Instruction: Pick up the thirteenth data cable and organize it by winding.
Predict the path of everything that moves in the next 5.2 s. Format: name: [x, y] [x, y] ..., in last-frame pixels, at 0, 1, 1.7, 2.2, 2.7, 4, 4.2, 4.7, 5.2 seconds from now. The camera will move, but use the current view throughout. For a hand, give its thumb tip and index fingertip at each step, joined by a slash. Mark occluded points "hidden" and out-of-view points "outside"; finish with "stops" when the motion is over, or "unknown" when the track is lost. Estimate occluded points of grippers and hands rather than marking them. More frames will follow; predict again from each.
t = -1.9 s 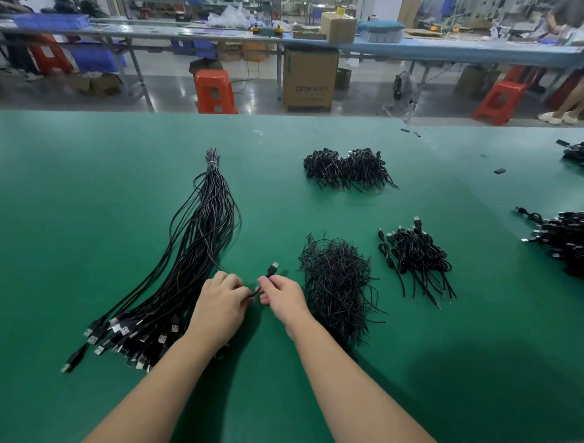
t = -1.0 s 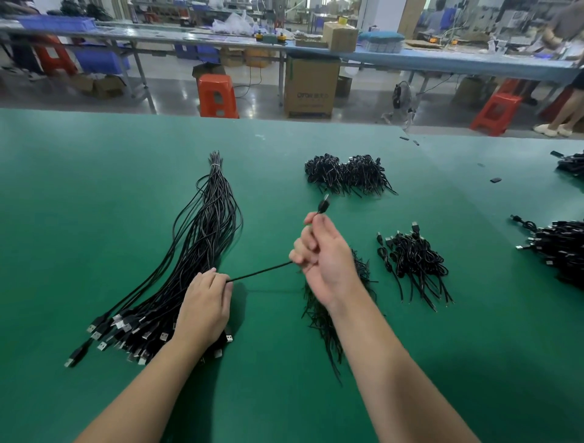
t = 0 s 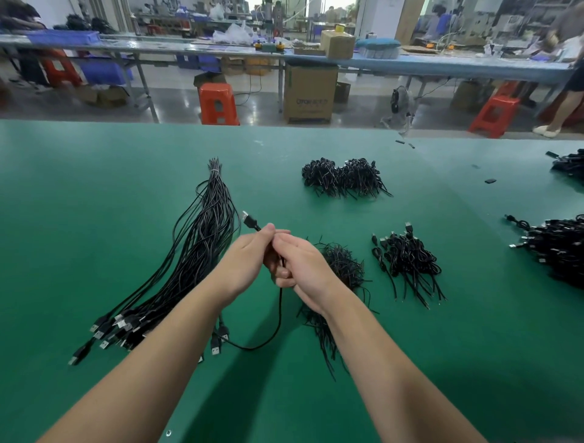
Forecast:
black USB cable: [276, 324] [262, 271] [271, 261] [261, 272] [275, 262] [257, 255] [260, 257] [271, 280] [276, 284]
left hand: [271, 223]/[293, 238] [250, 212]/[277, 232] [271, 249]/[283, 250] [264, 221]/[282, 243] [266, 244]/[270, 251] [258, 228]/[274, 239] [265, 230]/[275, 244] [284, 255]/[289, 278] [290, 261]/[302, 285]
right hand: [270, 237]/[261, 250] [280, 260]/[291, 282] [280, 260]/[283, 277] [282, 265]/[291, 279] [280, 270]/[286, 286] [274, 280]/[274, 295] [258, 287]/[262, 260] [263, 300]/[282, 289] [269, 301]/[286, 296]

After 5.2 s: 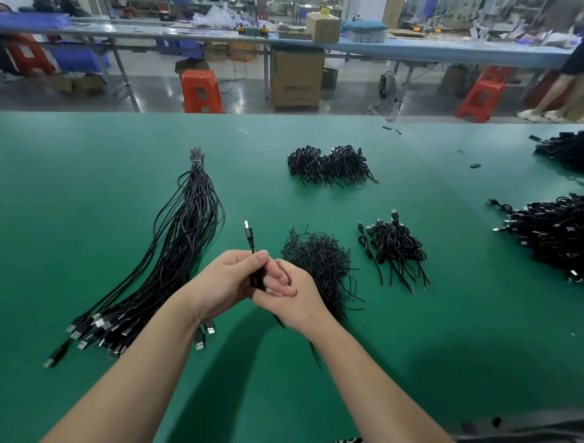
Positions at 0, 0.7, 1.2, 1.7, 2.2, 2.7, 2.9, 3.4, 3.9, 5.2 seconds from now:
black USB cable: [257, 277] [256, 279] [270, 255] [277, 251] [265, 246] [268, 256] [266, 256] [271, 254] [309, 238] [301, 252]
left hand: [270, 252]/[283, 277] [270, 257]/[278, 286] [267, 242]/[272, 268] [266, 237]/[275, 259] [273, 238]/[258, 267] [287, 262]/[272, 267] [282, 257]/[267, 262] [276, 249]/[271, 257] [274, 281]/[270, 283] [275, 282]/[270, 289]
right hand: [251, 294]/[268, 289] [246, 297]/[260, 289] [254, 277]/[263, 265] [257, 274]/[276, 260] [268, 271]/[268, 264] [272, 270]/[267, 268] [272, 271]/[272, 277] [265, 265]/[254, 256] [308, 241]/[310, 261] [299, 258]/[292, 272]

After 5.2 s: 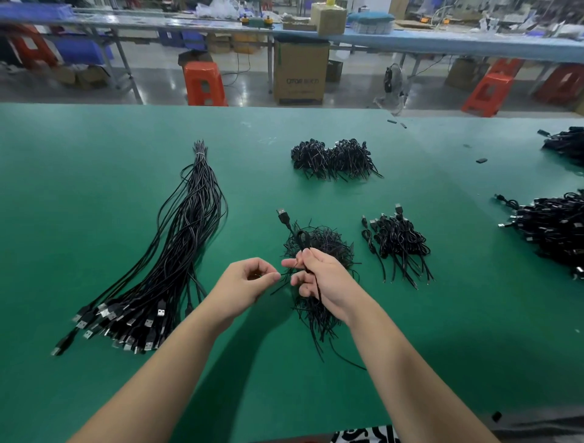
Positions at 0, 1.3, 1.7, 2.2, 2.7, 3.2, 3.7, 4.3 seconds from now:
black USB cable: [305, 245] [277, 252] [278, 253] [283, 272] [272, 265] [274, 273] [274, 277] [272, 278]
black twist tie: [284, 274] [267, 258] [277, 264] [278, 261] [278, 257] [274, 270] [273, 276] hidden
left hand: [278, 275]/[273, 281] [266, 252]/[273, 251] [277, 264]/[279, 272] [270, 258]/[280, 261] [270, 252]/[273, 260] [274, 263]/[276, 270] [273, 268]/[273, 275] [265, 278]/[256, 285]
right hand: [302, 251]/[296, 265] [280, 259]/[278, 273] [282, 258]/[275, 267] [283, 265]/[287, 279] [271, 266]/[287, 286] [270, 277]/[281, 282] [274, 284]/[290, 290] [299, 303]/[292, 299]

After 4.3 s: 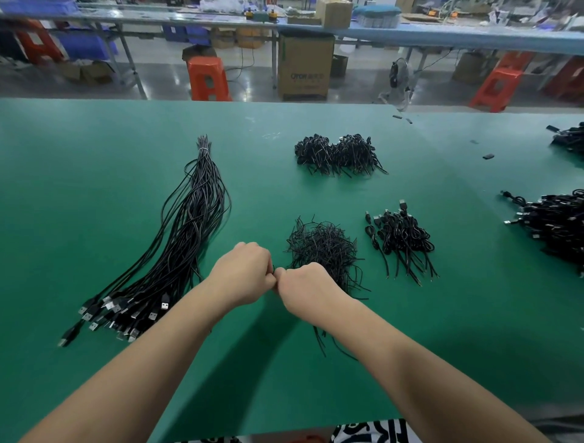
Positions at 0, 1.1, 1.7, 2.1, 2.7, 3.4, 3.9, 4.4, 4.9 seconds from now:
black USB cable: [275, 273] [281, 262] [281, 255] [285, 270] [278, 255] [283, 262] [282, 258] [282, 260] [312, 246]
black twist tie: hidden [274, 257] [268, 247] [269, 248] [269, 250] [266, 240] hidden hidden hidden
left hand: [268, 272]/[259, 280] [272, 262]/[271, 264] [266, 252]/[269, 258] [265, 261]/[270, 261] [262, 246]/[263, 252] [265, 256]/[267, 257] [267, 252]/[272, 251] [272, 249]/[270, 247] [245, 249]/[235, 236]
right hand: [302, 298]/[294, 294] [279, 249]/[272, 251] [274, 266]/[269, 247] [276, 250]/[271, 269] [285, 256]/[279, 229] [282, 247]/[274, 240] [281, 244]/[281, 269] [281, 253]/[270, 266] [307, 251]/[307, 250]

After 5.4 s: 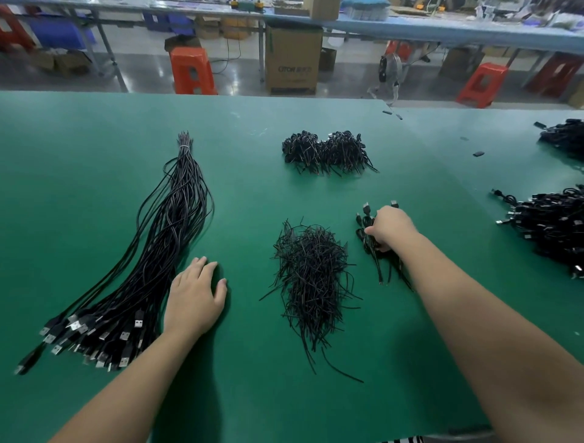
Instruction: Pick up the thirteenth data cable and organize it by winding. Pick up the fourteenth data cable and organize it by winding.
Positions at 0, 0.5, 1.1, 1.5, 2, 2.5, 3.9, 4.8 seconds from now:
black USB cable: hidden hidden hidden hidden hidden hidden [211, 314] [243, 299]
left hand: [222, 281]/[211, 264] [221, 282]/[211, 264] [221, 280]/[212, 263] [211, 272]/[216, 268] [155, 280]/[144, 279] [149, 263]/[142, 269] [205, 248]/[234, 253] [232, 282]/[234, 317]
right hand: [367, 227]/[384, 235] [369, 229]/[379, 231] [253, 237]/[252, 238] [223, 303]/[226, 291] [219, 311]/[218, 298] [215, 313]/[216, 301] [216, 276]/[203, 299] [240, 275]/[246, 297]

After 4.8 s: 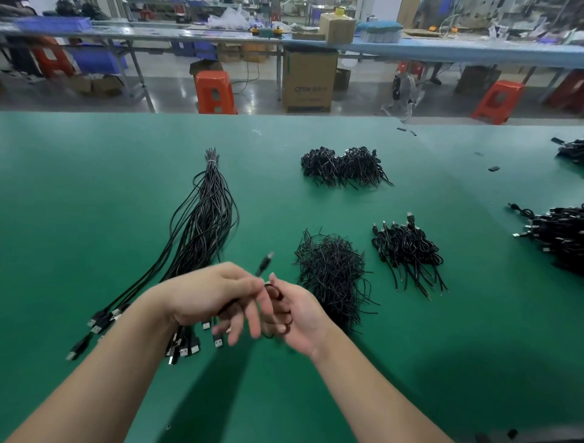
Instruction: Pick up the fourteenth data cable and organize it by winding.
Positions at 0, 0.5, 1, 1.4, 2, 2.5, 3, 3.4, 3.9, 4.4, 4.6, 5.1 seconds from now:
black USB cable: [271, 297] [249, 275] [263, 304] [263, 274] [260, 288] [257, 262] [247, 267] [267, 276] [284, 280] [276, 271] [273, 273] [275, 280]
left hand: [263, 279]/[263, 312] [226, 242]/[249, 243] [259, 288]/[255, 312] [252, 246]/[266, 252] [261, 285]/[263, 300] [253, 237]/[272, 240] [247, 232]/[259, 240] [276, 251]/[294, 266] [277, 259]/[288, 278] [286, 263]/[266, 259] [287, 276]/[280, 276] [274, 272]/[276, 277]
right hand: [268, 275]/[274, 295] [259, 287]/[265, 301] [270, 279]/[274, 291] [266, 288]/[272, 303] [278, 271]/[282, 285] [268, 263]/[271, 281] [255, 289]/[251, 268] [256, 296]/[264, 286] [268, 285]/[281, 280] [278, 282]/[281, 278] [275, 285]/[282, 289] [263, 288]/[266, 289]

